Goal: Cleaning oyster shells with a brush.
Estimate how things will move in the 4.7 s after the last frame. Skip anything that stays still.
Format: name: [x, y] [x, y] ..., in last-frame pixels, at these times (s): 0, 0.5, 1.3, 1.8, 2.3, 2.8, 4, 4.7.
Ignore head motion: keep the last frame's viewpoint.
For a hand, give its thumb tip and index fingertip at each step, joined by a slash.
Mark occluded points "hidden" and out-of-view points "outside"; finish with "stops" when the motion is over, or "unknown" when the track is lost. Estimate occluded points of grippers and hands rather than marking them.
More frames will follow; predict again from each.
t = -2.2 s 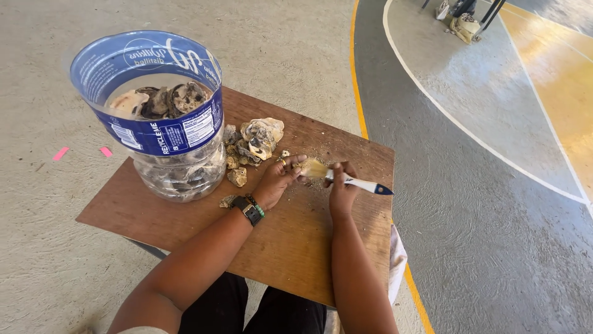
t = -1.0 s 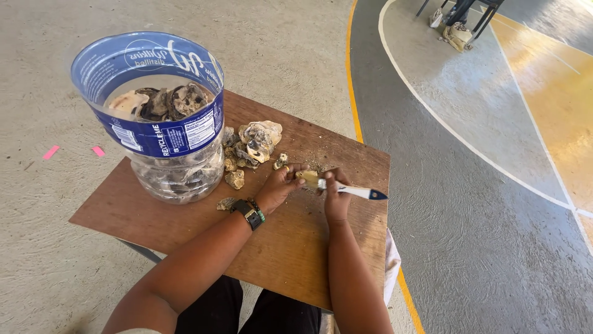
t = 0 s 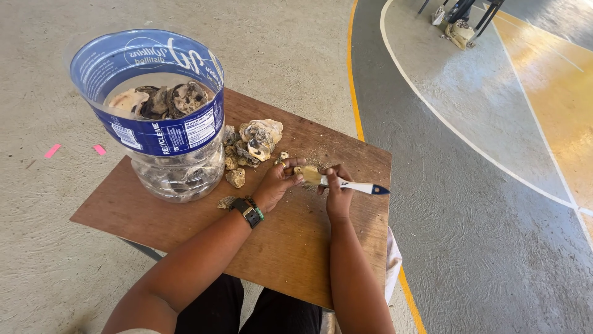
left hand: [304, 178]/[306, 163] [301, 174]/[304, 159] [300, 172]/[304, 159] [297, 170]/[300, 159] [303, 181]/[305, 165] [304, 189]/[305, 169] [304, 190]/[307, 166] [302, 180]/[302, 159]

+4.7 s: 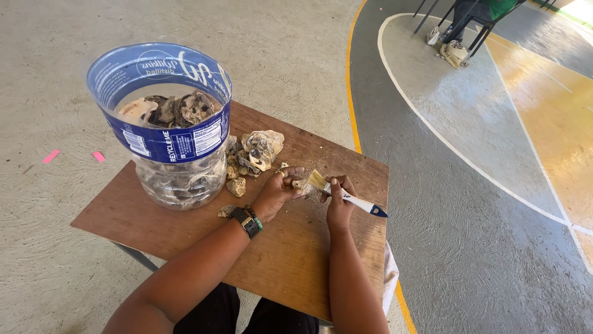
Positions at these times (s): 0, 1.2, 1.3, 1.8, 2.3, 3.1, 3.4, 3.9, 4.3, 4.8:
white paintbrush with blue tip: [347, 196] [323, 210] [330, 203] [329, 205] [318, 206] [348, 196] [318, 211] [337, 198] [334, 205] [332, 202]
left hand: [303, 191]/[303, 171] [288, 177]/[293, 173] [289, 178]/[294, 175] [288, 177]/[291, 178] [286, 176]/[288, 174] [294, 183]/[298, 183] [289, 181]/[291, 182] [294, 181]/[300, 180] [292, 181]/[294, 180] [292, 181]/[295, 180]
right hand: [334, 179]/[329, 184] [310, 190]/[310, 194] [316, 186]/[314, 192] [312, 186]/[310, 194] [300, 190]/[300, 198] [333, 180]/[328, 188] [299, 193]/[303, 203] [322, 183]/[320, 191] [316, 188]/[316, 197] [317, 185]/[313, 194]

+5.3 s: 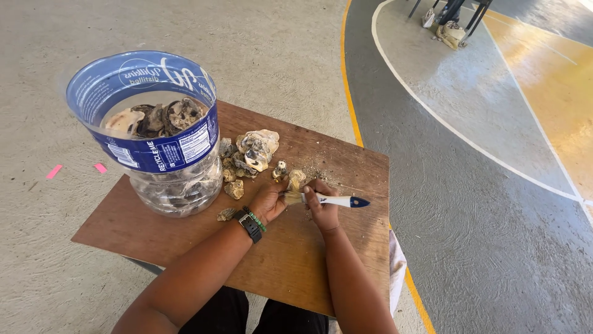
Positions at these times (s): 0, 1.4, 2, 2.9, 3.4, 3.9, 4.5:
white paintbrush with blue tip: [326, 199] [339, 187] [336, 190] [344, 186] [337, 186] stops
left hand: [287, 177]/[291, 176] [289, 180]/[292, 180] [287, 178]/[290, 179] [291, 181]/[295, 180] [290, 181]/[295, 181] [293, 182]/[299, 183] [296, 183]/[304, 182]
right hand: [308, 184]/[306, 194] [328, 172]/[324, 181] [318, 179]/[317, 188] [326, 173]/[322, 182] [318, 177]/[316, 186] [320, 176]/[320, 185] [325, 173]/[323, 181]

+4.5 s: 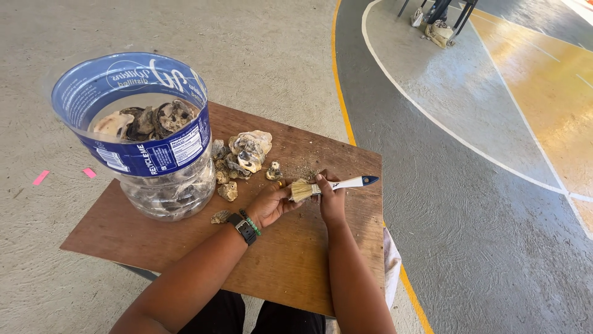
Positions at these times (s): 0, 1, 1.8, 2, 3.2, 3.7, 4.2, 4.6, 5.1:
white paintbrush with blue tip: [334, 186] [355, 184] [330, 191] [344, 184] [350, 191] [347, 190] [350, 189] stops
left hand: [291, 185]/[299, 183] [296, 191]/[302, 185] [301, 202]/[301, 186] [300, 201]/[298, 184] [301, 201]/[296, 187] [303, 201]/[296, 190] [304, 202]/[298, 189] [301, 197]/[295, 184] [301, 196]/[297, 184]
right hand: [320, 175]/[318, 182] [344, 168]/[339, 176] [312, 180]/[313, 188] [326, 173]/[324, 181] [323, 178]/[324, 182] [321, 180]/[322, 184] [327, 178]/[328, 184] [325, 178]/[326, 184] [331, 175]/[331, 179]

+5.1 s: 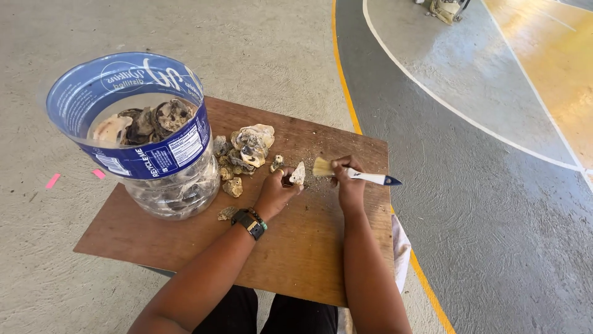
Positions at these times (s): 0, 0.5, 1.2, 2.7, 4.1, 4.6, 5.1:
white paintbrush with blue tip: [356, 174] [351, 174] [344, 175] [339, 174] [340, 179] [346, 178] [341, 181]
left hand: [303, 186]/[299, 174] [297, 175]/[300, 176] [294, 170]/[299, 174] [292, 168]/[298, 172] [300, 180]/[295, 164] [294, 171]/[290, 163] [284, 166]/[292, 179]
right hand: [333, 163]/[333, 167] [327, 164]/[328, 169] [322, 167]/[323, 171] [316, 167]/[318, 171] [320, 167]/[322, 169] [328, 164]/[329, 166] [317, 168]/[318, 171]

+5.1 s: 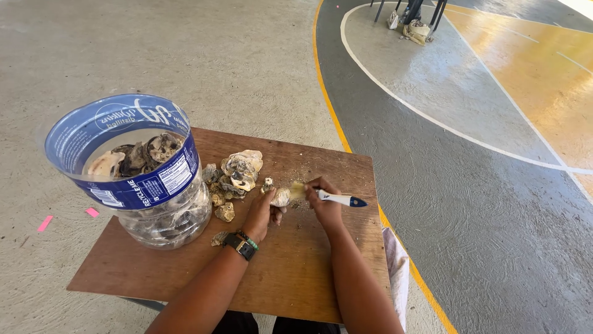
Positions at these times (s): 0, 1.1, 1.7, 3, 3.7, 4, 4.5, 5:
white paintbrush with blue tip: [328, 197] [317, 203] [318, 203] [316, 204] [314, 206] [335, 197] [334, 194] [322, 200]
right hand: [304, 187]/[305, 190] [292, 201]/[294, 197] [296, 196]/[297, 196] [291, 200]/[294, 197] [294, 199]/[302, 207] [320, 185]/[317, 196] [318, 183]/[318, 196] [305, 192]/[307, 203]

